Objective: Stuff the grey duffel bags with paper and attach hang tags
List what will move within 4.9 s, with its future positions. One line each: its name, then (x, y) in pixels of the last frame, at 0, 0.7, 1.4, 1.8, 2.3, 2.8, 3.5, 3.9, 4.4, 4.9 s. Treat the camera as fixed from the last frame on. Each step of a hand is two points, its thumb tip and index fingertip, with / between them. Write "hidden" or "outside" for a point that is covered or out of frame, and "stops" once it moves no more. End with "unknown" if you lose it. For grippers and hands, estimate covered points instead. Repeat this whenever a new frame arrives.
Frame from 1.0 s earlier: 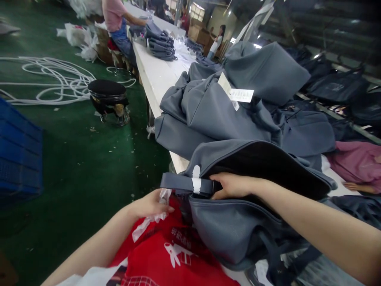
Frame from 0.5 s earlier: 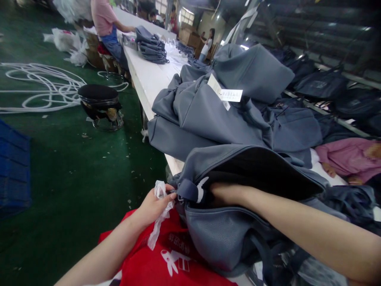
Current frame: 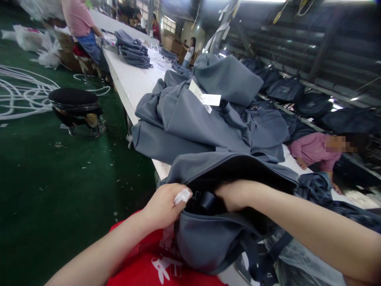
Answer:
grey duffel bag: (229, 208) (232, 215) (232, 215) (234, 211) (231, 205) (228, 209) (236, 216) (232, 217) (265, 217) (260, 214)
crumpled white paper: (181, 198) (140, 209) (148, 217) (146, 220) (148, 223) (149, 225) (198, 206) (209, 191) (236, 210) (310, 198)
left hand: (189, 197)/(192, 201) (152, 193)/(154, 197) (164, 209)/(165, 209) (165, 205)/(160, 214) unknown
right hand: (219, 202)/(213, 199) (173, 216)/(169, 215) (173, 218)/(177, 224) (169, 214)/(169, 209) (161, 210)/(171, 218) (164, 210)/(170, 216) (292, 270)/(270, 247) (249, 216)/(239, 196) (331, 223)/(313, 212) (312, 223)/(311, 205)

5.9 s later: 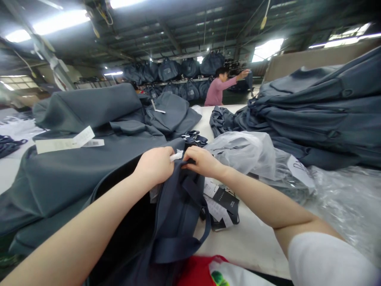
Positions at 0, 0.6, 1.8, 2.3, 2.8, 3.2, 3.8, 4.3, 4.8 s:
grey duffel bag: (152, 222) (133, 232) (139, 192) (139, 190) stops
crumpled white paper: (176, 156) (140, 182) (92, 277) (131, 266) (169, 255) (199, 247) (184, 254) (195, 239) (206, 223)
black and white hang tag set: (223, 207) (223, 207) (223, 207) (223, 207) (223, 207) (223, 207) (219, 204) (217, 216) (225, 200)
left hand: (171, 157)/(171, 160) (151, 166)/(157, 161) (113, 257)/(98, 254) unknown
right hand: (183, 166)/(185, 163) (166, 177)/(169, 170) (164, 142)/(171, 137) (162, 198)/(164, 188) (187, 275)/(187, 260) (194, 241)/(193, 241) (223, 203)/(225, 192) (225, 209)/(225, 214) (242, 200)/(243, 204)

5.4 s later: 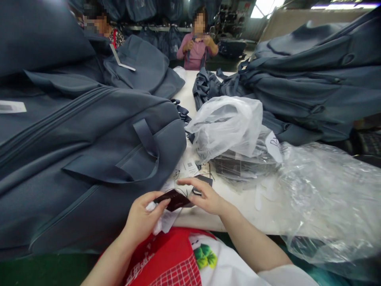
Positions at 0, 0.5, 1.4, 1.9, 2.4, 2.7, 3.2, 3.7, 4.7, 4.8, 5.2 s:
crumpled white paper: (155, 214) (137, 213) (143, 239) (141, 241) (155, 242) (150, 239) (154, 233) (157, 232) (149, 222) (141, 223) (128, 245)
black and white hang tag set: (173, 200) (164, 203) (166, 234) (163, 237) (173, 231) (169, 231) (167, 226) (173, 220) (158, 215) (145, 209) (145, 210)
left hand: (167, 199)/(168, 199) (152, 194)/(149, 191) (163, 227)/(167, 229) (163, 222)/(162, 226) (173, 223)/(173, 221) (168, 222)/(166, 224) (164, 219)/(169, 201) (162, 214)/(155, 184) (155, 206)/(158, 199) (149, 206)/(150, 199) (127, 212)/(146, 202)
right hand: (190, 196)/(181, 185) (190, 203)/(185, 202) (186, 212)/(175, 220) (189, 176)/(186, 174) (168, 192)/(171, 187) (176, 187)/(177, 184) (194, 169)/(198, 164) (167, 179)/(171, 176) (156, 185)/(156, 183) (151, 201)/(148, 198) (155, 193)/(157, 195)

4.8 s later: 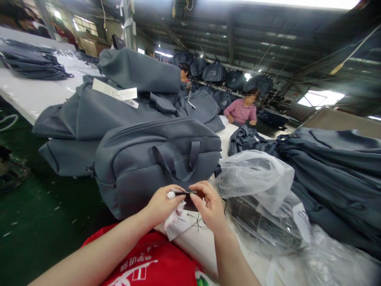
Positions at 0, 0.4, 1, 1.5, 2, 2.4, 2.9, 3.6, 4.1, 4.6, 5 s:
grey duffel bag: (158, 165) (158, 165) (158, 165) (158, 165) (166, 167) (168, 163) (171, 161) (168, 164) (170, 154) (170, 163) (168, 168)
crumpled white paper: (174, 207) (167, 213) (161, 211) (143, 225) (98, 143) (124, 123) (137, 129) (150, 135) (146, 139) (142, 143) hidden
black and white hang tag set: (185, 197) (186, 198) (176, 206) (165, 209) (119, 171) (131, 151) (136, 150) (148, 152) (149, 152) (146, 164) (151, 164)
left hand: (186, 197)/(185, 194) (178, 190)/(185, 194) (172, 199)/(173, 183) (157, 206)/(161, 208) (136, 133)/(126, 141) (150, 122)/(142, 126) unknown
right hand: (193, 193)/(192, 189) (194, 190)/(194, 193) (181, 190)/(179, 188) (197, 180)/(190, 170) (168, 150)/(178, 138) (167, 134)/(167, 121) (168, 121)/(165, 126) (172, 130)/(174, 135) (179, 133)/(167, 128) (165, 144)/(158, 132) (169, 152)/(160, 143)

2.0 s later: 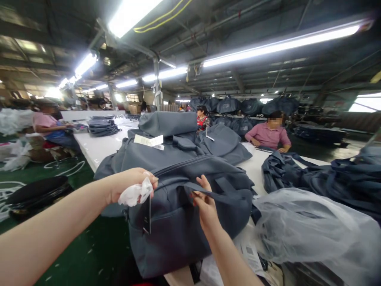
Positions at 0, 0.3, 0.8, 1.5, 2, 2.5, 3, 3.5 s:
grey duffel bag: (190, 213) (191, 209) (194, 207) (192, 209) (193, 197) (193, 208) (192, 214) hidden
crumpled white paper: (136, 193) (154, 172) (164, 175) (174, 177) (171, 182) (167, 187) hidden hidden
black and white hang tag set: (147, 214) (158, 193) (162, 191) (172, 192) (173, 192) (171, 205) (175, 206) hidden
left hand: (163, 182)/(155, 189) (174, 169)/(168, 173) unknown
right hand: (191, 193)/(199, 178) (189, 177)/(188, 165) (188, 165)/(187, 169) (193, 171)/(195, 175) (200, 174)/(189, 170) (187, 187)/(181, 174) (192, 195)/(183, 185) (171, 259)/(172, 214)

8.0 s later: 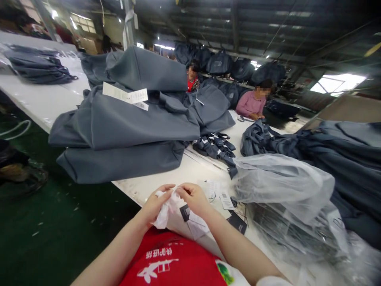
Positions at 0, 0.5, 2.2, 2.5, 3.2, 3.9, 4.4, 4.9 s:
crumpled white paper: (167, 207) (156, 232) hidden hidden (135, 219) (146, 207) hidden hidden
flattened grey duffel bag: (348, 137) (348, 137) outside (367, 143) (203, 116) (246, 125) hidden (273, 152)
left hand: (173, 191)/(174, 188) (169, 220)/(170, 224) unknown
right hand: (179, 189)/(177, 194) (236, 163)/(236, 172) (361, 152)/(372, 153) unknown

